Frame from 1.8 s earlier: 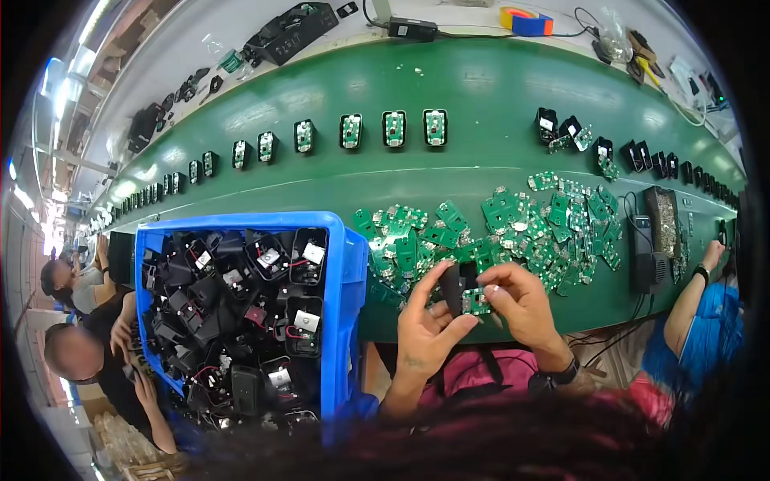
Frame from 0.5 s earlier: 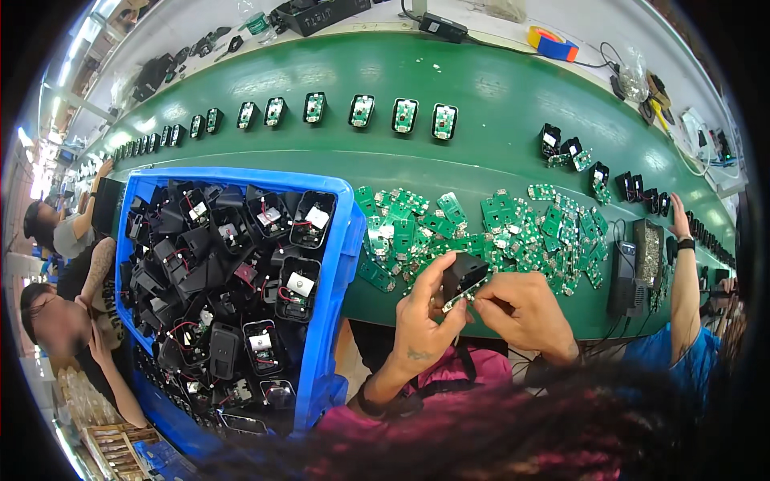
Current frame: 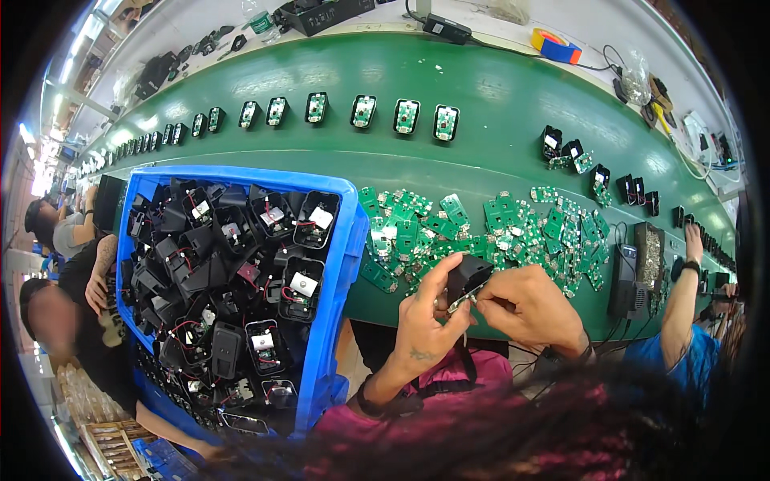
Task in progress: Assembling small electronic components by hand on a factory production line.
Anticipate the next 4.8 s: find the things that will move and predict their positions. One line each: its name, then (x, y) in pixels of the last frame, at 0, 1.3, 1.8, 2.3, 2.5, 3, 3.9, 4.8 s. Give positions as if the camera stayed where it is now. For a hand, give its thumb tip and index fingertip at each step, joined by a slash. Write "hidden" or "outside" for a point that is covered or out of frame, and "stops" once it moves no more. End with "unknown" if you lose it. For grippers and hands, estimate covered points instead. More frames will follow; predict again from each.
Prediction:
black plastic housing with green circuit board: (468, 280) (456, 299) (451, 290) (444, 287) (447, 285) (458, 284) (478, 277) (460, 285)
left hand: (465, 305)/(454, 255) (451, 315)/(436, 278) (447, 307)/(433, 267) (451, 303)/(436, 254) (454, 302)/(440, 256) (442, 289)/(434, 260) (469, 288)/(470, 253) (451, 294)/(450, 267)
right hand: (489, 308)/(490, 306) (666, 245)/(661, 231) unknown

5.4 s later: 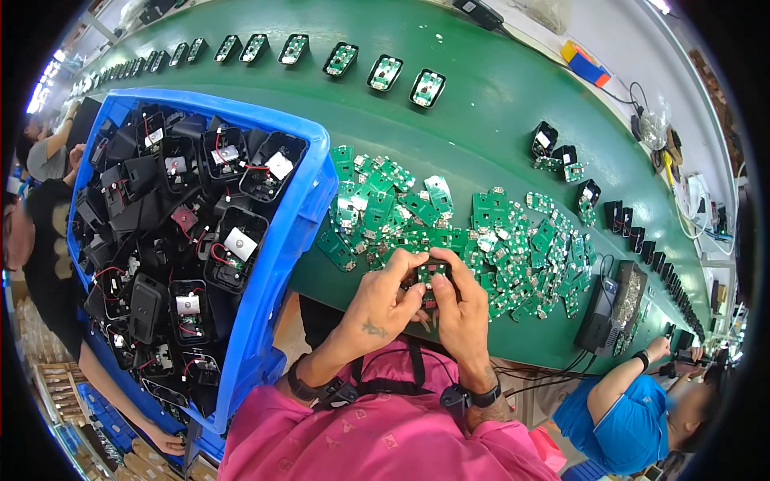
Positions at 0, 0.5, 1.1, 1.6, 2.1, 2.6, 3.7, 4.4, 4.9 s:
black plastic housing with green circuit board: (428, 280) (439, 280) (486, 105) (455, 97) stops
black plastic housing with green circuit board: (544, 141) (544, 141) (544, 141) (544, 141) (539, 132) (534, 139) (364, 254) (359, 287) (376, 279)
left hand: (419, 288)/(421, 260) (417, 274)/(417, 252) (413, 293)/(419, 278) (411, 302)/(416, 286) (425, 298)/(430, 280) (444, 273)/(441, 241) (423, 269)/(410, 213) (422, 299)/(420, 228) (420, 292)/(423, 232)
right hand: (438, 278)/(437, 254) (428, 312)/(438, 240) (470, 140)/(488, 93) (554, 174)/(555, 162) (538, 148)/(540, 145) (529, 158)/(530, 157) (432, 267)/(426, 268) (441, 303)/(446, 300) (438, 292)/(443, 290)

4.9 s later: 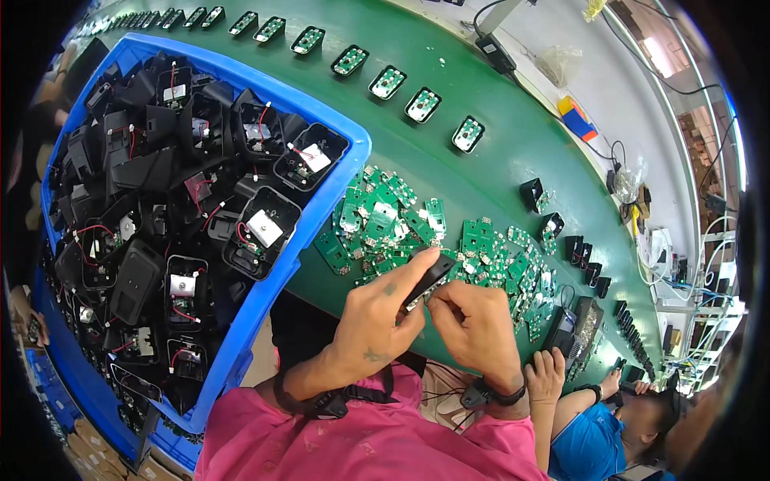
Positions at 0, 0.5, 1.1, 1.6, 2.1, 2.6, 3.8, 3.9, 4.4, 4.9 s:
black plastic housing with green circuit board: (427, 281) (421, 276) (435, 284) (444, 290) (427, 286) (425, 294) (410, 274) (411, 273) (430, 287) (488, 154)
left hand: (414, 303)/(429, 248) (415, 295)/(411, 249) (425, 286)/(429, 249) (431, 295)/(442, 261) (401, 305)/(418, 261) (408, 301)/(408, 267) (398, 268)/(408, 259) (396, 269)/(408, 262) (414, 286)/(413, 262) (414, 299)/(415, 273)
right hand: (432, 303)/(435, 302) (428, 290)/(433, 293) (452, 292)/(461, 316) (437, 308)/(445, 315) (434, 295)/(440, 311) (428, 293)/(430, 271) (441, 297)/(444, 257) (437, 301)/(444, 257) (419, 321)/(442, 249) (474, 173)/(498, 144)

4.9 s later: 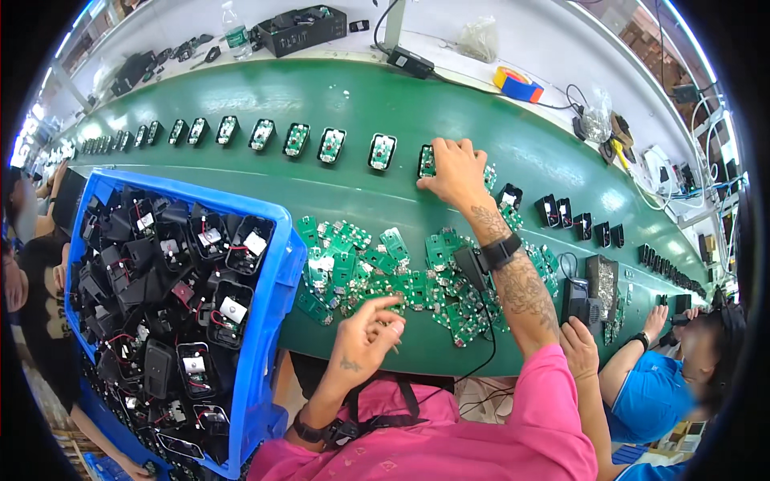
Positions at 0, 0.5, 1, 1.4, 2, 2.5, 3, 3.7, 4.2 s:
black plastic housing with green circuit board: (486, 177) (473, 176) (471, 176) (403, 265) (393, 323) (396, 313) (411, 322) (401, 335) (410, 333)
left hand: (396, 326)/(393, 301) (396, 335)/(397, 310) (410, 331)/(412, 308) (382, 300)/(369, 264) (372, 321)/(374, 296) (395, 336)/(383, 293) (403, 338)/(390, 295) (406, 361)/(407, 304) (410, 358)/(411, 301)
right hand: (425, 186)/(437, 149) (483, 203)/(476, 156) (471, 188)/(476, 172) (400, 284)/(404, 255) (408, 339)/(408, 306) (430, 327)/(425, 318) (414, 342)/(412, 336) (431, 359)/(434, 355) (435, 356)/(440, 353)

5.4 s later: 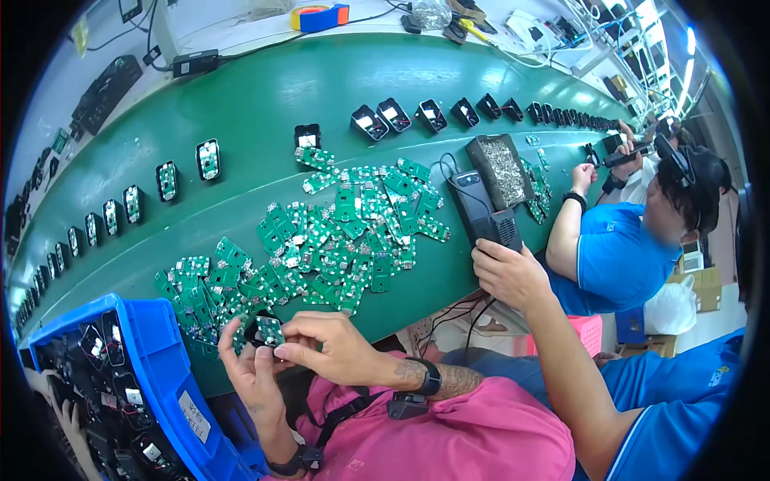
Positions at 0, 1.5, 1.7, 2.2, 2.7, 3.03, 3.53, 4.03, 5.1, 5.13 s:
black plastic housing with green circuit board: (265, 331) (277, 337) (275, 336) (288, 328) (286, 322) (245, 213) (224, 158) stops
black plastic housing with green circuit board: (309, 143) (309, 143) (309, 143) (309, 143) (309, 143) (309, 143) (309, 143) (299, 147) (262, 323) (261, 323)
left hand: (260, 347)/(243, 319) (272, 346)/(252, 315) (272, 348)/(251, 316) (288, 342)/(268, 312) (288, 331)/(270, 309) (235, 219)/(226, 192) (229, 155)/(213, 137) (229, 321)/(234, 303) (272, 332)/(252, 297) (270, 333)/(251, 299)
right hand: (284, 345)/(289, 340) (289, 340)/(306, 343) (287, 339)/(303, 343) (299, 329)/(314, 332) (295, 321)/(280, 295) (319, 313)/(312, 289) (353, 289)/(350, 275) (305, 167)/(296, 116) (290, 328)/(286, 306) (293, 328)/(296, 318)

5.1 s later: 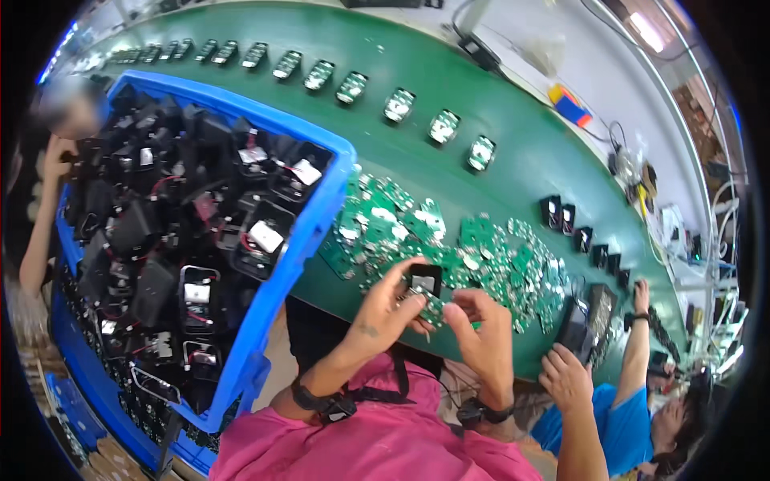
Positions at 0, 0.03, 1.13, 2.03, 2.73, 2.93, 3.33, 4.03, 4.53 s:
black plastic housing with green circuit board: (423, 286) (425, 286) (423, 293) (453, 304) (427, 295) (420, 289) (428, 294) (461, 308) (472, 318)
left hand: (426, 299)/(429, 262) (426, 299)/(428, 262) (413, 306)/(421, 271) (437, 326)/(442, 276) (416, 308)/(418, 265) (414, 305)/(404, 257) (420, 324)/(413, 269) (447, 340)/(454, 285) (456, 334)/(468, 287)
right hand: (447, 308)/(457, 292) (448, 310)/(453, 306) (425, 312)/(424, 306) (461, 332)/(463, 331) (441, 319)/(447, 316) (443, 312)/(446, 314) (453, 319)/(448, 314) (482, 320)/(479, 322) (501, 319)/(490, 335)

